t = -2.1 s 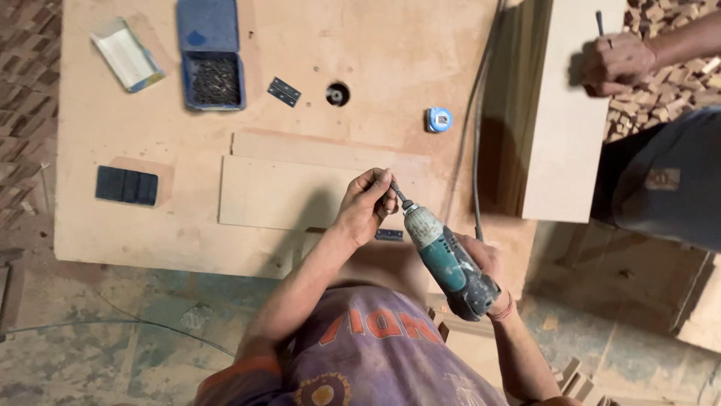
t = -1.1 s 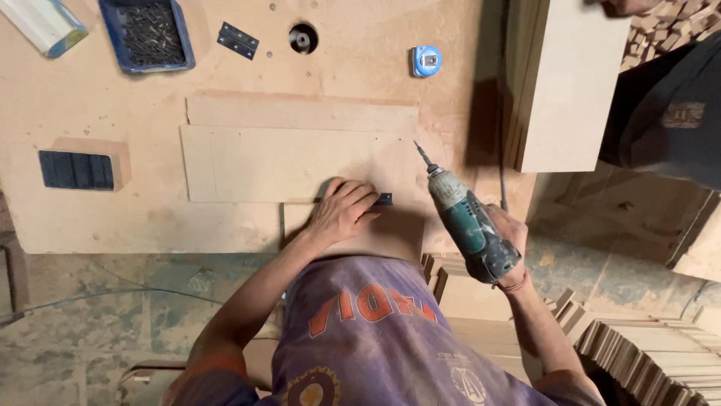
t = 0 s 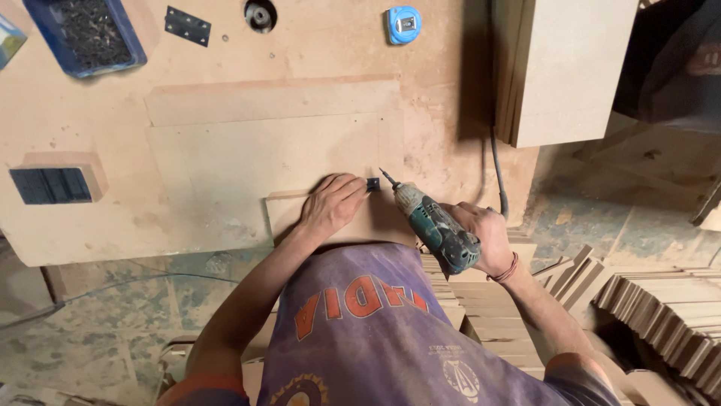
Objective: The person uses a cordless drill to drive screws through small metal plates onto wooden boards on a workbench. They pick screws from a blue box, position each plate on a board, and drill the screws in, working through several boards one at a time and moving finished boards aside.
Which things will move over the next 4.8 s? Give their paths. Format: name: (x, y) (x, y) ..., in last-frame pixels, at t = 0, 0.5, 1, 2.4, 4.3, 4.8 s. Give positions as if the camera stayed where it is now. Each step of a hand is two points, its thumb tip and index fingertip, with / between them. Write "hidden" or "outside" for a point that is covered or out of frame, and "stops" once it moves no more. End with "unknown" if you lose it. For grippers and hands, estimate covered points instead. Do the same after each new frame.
teal power drill: (436, 228) (430, 232) (428, 230) (425, 225) (457, 195) (449, 191)
small black screw: (384, 173) (378, 187) (378, 185) hidden hidden hidden
right hand: (438, 240)/(438, 206) (437, 249)/(432, 213) (434, 245)/(430, 212) (441, 244)/(442, 196) (437, 213)/(445, 194) (430, 213)/(437, 190)

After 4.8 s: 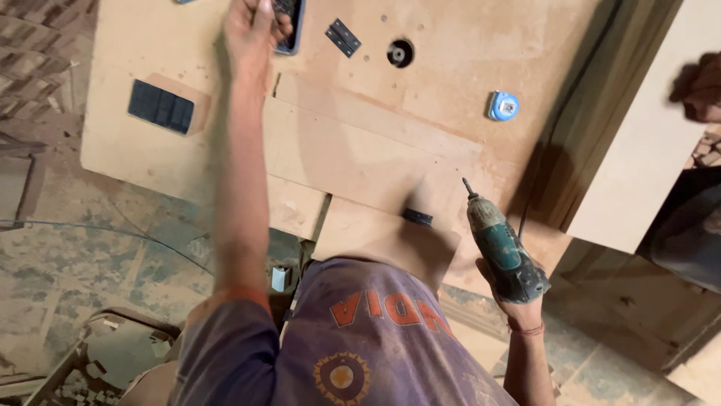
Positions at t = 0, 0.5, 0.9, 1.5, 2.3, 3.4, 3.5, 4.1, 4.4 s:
teal power drill: (502, 248) (474, 247) (456, 264) (454, 269) (464, 275) (450, 272) stops
left hand: outside (358, 111)/(358, 101) (407, 168)/(410, 162) (419, 184)/(420, 177) (402, 238)/(409, 222) (404, 231)/(411, 226) stops
right hand: (478, 261)/(491, 243) (455, 258)/(463, 242) (449, 268)/(460, 264) (451, 280)/(461, 246) (467, 292)/(469, 261) (457, 288)/(469, 254) (459, 291)/(469, 255) (460, 282)/(468, 246) (463, 284)/(473, 248)

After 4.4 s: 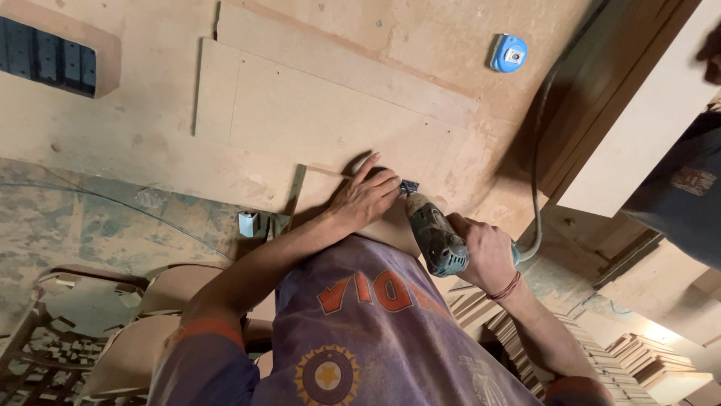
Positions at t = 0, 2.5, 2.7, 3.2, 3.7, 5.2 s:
teal power drill: (436, 235) (480, 229) (473, 235) (449, 254) (450, 257) (430, 235)
left hand: (388, 198)/(396, 191) outside (341, 71)/(338, 72) (399, 168)/(394, 178) (404, 177)/(399, 183) (385, 203)/(388, 188)
right hand: (448, 251)/(460, 214) (475, 244)/(480, 226) (466, 249)/(467, 233) (447, 263)/(453, 243) (450, 263)/(455, 241) (440, 251)/(447, 217)

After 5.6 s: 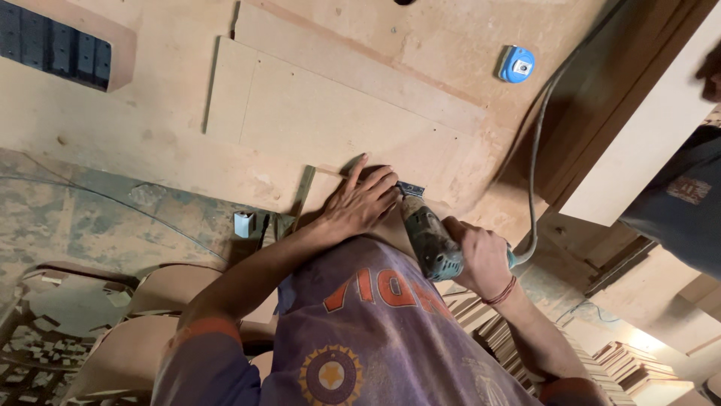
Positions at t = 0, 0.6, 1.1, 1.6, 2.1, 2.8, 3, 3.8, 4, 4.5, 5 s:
teal power drill: (430, 239) (436, 233) (436, 233) (434, 233) (432, 242) outside outside stops
small wooden board: (372, 218) (372, 218) (372, 218) (372, 218) (372, 218) (385, 228) (379, 227) (272, 202) (281, 203) (302, 212) (290, 199)
left hand: (392, 207)/(394, 192) (392, 210)/(392, 199) (392, 210)/(392, 197) (393, 206)/(392, 196) (388, 200)/(390, 183) (346, 181)/(327, 159) (334, 193)/(306, 164) (225, 156)/(196, 112) (245, 161)/(227, 122) (263, 162)/(249, 132) (98, 12)/outside
right hand: (444, 262)/(462, 225) (450, 256)/(469, 226) (453, 259)/(470, 225) (444, 249)/(444, 216) (457, 243)/(446, 222) outside (480, 123)/(510, 86) (331, 204)/(354, 196) (346, 205)/(366, 200) (359, 206)/(377, 208) (361, 209)/(381, 211)

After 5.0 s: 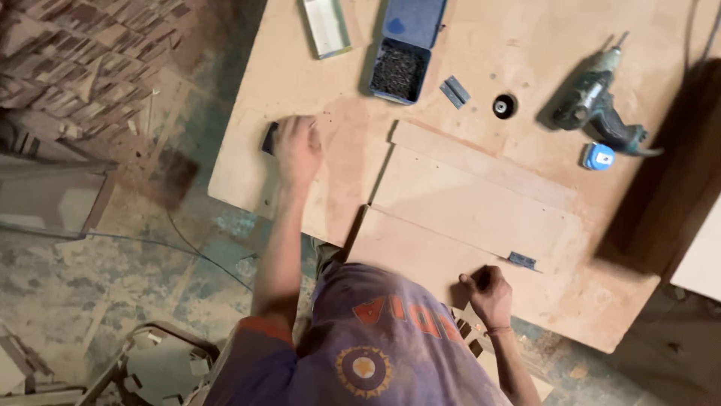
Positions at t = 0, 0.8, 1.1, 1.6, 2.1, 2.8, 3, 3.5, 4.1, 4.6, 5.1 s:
black metal hinge: (455, 92) (455, 92) (455, 92) (449, 94) (449, 94) hidden hidden hidden (408, 215) (402, 216) (402, 216)
left hand: (317, 127)/(314, 117) (293, 144)/(287, 138) (320, 153)/(315, 139) (373, 216)/(373, 204) (388, 205)/(391, 196) (399, 208)/(400, 202) (396, 209)/(396, 202) (388, 210)/(389, 202) (380, 214)/(381, 203) stops
right hand: (462, 274)/(480, 278) (461, 273)/(479, 275) (478, 174)/(491, 167) (447, 91)/(447, 87) (450, 96)/(453, 85) (437, 95)/(443, 88) (431, 91)/(430, 86) (448, 109)/(445, 91) (419, 234)/(406, 214) (407, 233)/(399, 214) (403, 230)/(397, 213)

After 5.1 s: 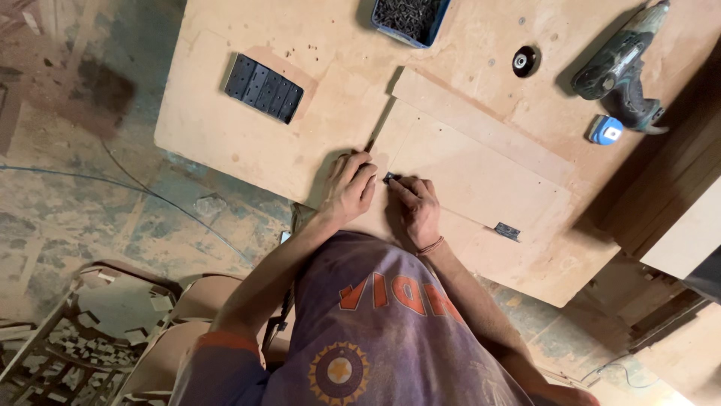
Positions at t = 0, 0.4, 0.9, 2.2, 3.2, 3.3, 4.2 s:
left hand: (373, 178)/(374, 168) (373, 178)/(374, 168) (373, 179)/(374, 167) (399, 206)/(395, 186) (405, 201)/(401, 183) (409, 202)/(400, 185) (399, 200)/(393, 185)
right hand: (395, 198)/(390, 179) (394, 197)/(389, 179) (395, 198)/(389, 178) (459, 194)/(462, 186) (410, 13)/(411, 2) (414, 15)/(413, 5) outside

